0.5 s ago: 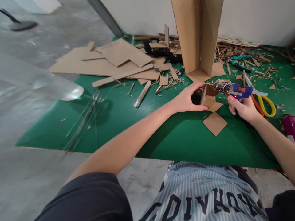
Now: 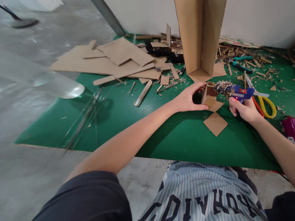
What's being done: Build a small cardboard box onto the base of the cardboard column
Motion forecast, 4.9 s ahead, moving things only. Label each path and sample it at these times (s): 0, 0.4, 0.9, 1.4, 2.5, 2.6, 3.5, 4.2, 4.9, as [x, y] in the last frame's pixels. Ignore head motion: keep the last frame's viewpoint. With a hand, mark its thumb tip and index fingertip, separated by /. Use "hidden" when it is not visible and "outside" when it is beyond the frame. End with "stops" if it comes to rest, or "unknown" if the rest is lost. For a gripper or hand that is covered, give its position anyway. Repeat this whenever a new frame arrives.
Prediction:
right hand: [229, 98]/[231, 103] [230, 99]/[231, 105] [230, 100]/[234, 109] [231, 97]/[233, 105] [231, 99]/[233, 106] [231, 99]/[232, 106] [231, 100]/[233, 109] [231, 101]/[235, 110] [232, 102]/[238, 112]

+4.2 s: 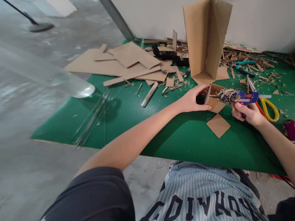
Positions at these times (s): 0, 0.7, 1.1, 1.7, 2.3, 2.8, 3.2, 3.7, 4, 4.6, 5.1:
small open cardboard box: [214, 100] [214, 99] [212, 98] [209, 92] [209, 90] [215, 101] [215, 101] [215, 102] [215, 101] [214, 99] [213, 98]
left hand: [212, 110]/[211, 86] [212, 110]/[212, 86] [210, 109]/[212, 82] [209, 106]/[211, 80] [209, 105]/[209, 77] [211, 111]/[213, 84] [211, 111]/[213, 87] [211, 112]/[213, 88] [211, 110]/[213, 87] [210, 107]/[211, 85] [209, 105]/[210, 84]
right hand: [234, 104]/[237, 112] [235, 105]/[240, 114] [235, 105]/[239, 115] [236, 103]/[231, 108] [237, 103]/[232, 108] [232, 104]/[239, 111] [228, 106]/[240, 110] [228, 105]/[238, 110] [228, 105]/[239, 110] stops

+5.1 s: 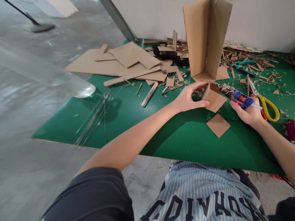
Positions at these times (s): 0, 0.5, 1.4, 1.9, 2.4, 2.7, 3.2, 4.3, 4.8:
small open cardboard box: [213, 98] [213, 96] [213, 95] [212, 95] [212, 94] [212, 94] [212, 94] [210, 91] [210, 91]
left hand: [209, 105]/[210, 84] [208, 103]/[209, 82] [208, 103]/[209, 82] [207, 101]/[209, 82] [206, 100]/[209, 82] [206, 101]/[208, 82] [206, 99]/[208, 81] [205, 97]/[207, 80] [205, 96]/[205, 79]

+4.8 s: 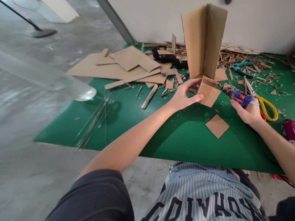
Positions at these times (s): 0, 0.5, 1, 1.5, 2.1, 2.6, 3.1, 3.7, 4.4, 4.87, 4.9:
small open cardboard box: [208, 92] [208, 92] [204, 90] [206, 84] stops
blue hot glue gun: [239, 96] [239, 95] [243, 94] [233, 102] [231, 102] [231, 102] [234, 99] stops
left hand: [203, 98]/[204, 81] [203, 97]/[203, 81] [204, 103]/[203, 75] [200, 97]/[206, 83] [198, 93]/[204, 81] stops
right hand: [230, 101]/[242, 109] [230, 101]/[241, 109] [235, 99]/[234, 104] [224, 108]/[229, 111] [223, 109]/[231, 114] [223, 108]/[232, 113] [225, 105]/[233, 110] [227, 101]/[232, 106] [227, 100]/[235, 107] stops

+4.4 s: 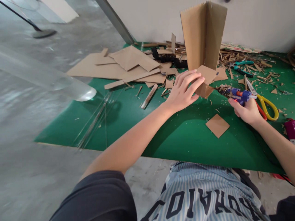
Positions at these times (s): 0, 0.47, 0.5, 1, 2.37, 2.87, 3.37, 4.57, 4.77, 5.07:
blue hot glue gun: [237, 95] [235, 96] [235, 96] [233, 98] hidden [230, 102] [230, 103] [255, 93] stops
left hand: [199, 93]/[203, 79] [199, 93]/[204, 79] [199, 94]/[204, 79] [198, 93]/[203, 78] [197, 92]/[204, 79] [200, 94]/[204, 79] [198, 92]/[205, 79] [205, 100]/[200, 79] [204, 97]/[196, 75] [204, 98]/[196, 75]

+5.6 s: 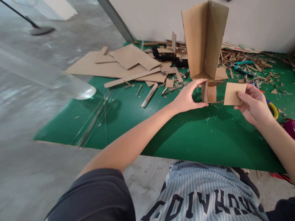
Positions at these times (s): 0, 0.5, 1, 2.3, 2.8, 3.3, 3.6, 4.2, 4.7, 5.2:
small open cardboard box: [211, 92] [212, 96] [212, 96] [216, 97] [215, 97] [216, 98] [216, 99] stops
square cardboard piece: [235, 95] [230, 97] [225, 101] [223, 102] [223, 102] [223, 102] [223, 103] [223, 101] [222, 102] [220, 101]
left hand: [209, 107]/[208, 80] [208, 105]/[212, 84] [209, 106]/[214, 85] [210, 110]/[216, 87] [210, 109]/[217, 88] [211, 109]/[216, 88] [211, 110]/[216, 89] [208, 108]/[220, 96] [213, 114]/[215, 83] [219, 117]/[213, 79]
right hand: [238, 93]/[241, 89] [232, 97]/[239, 98] [227, 102]/[234, 103] [225, 101]/[233, 104] [224, 102]/[233, 104] [224, 101]/[233, 104] [223, 101]/[232, 104] [224, 100]/[231, 103] [223, 99]/[231, 103] [224, 96]/[228, 102]

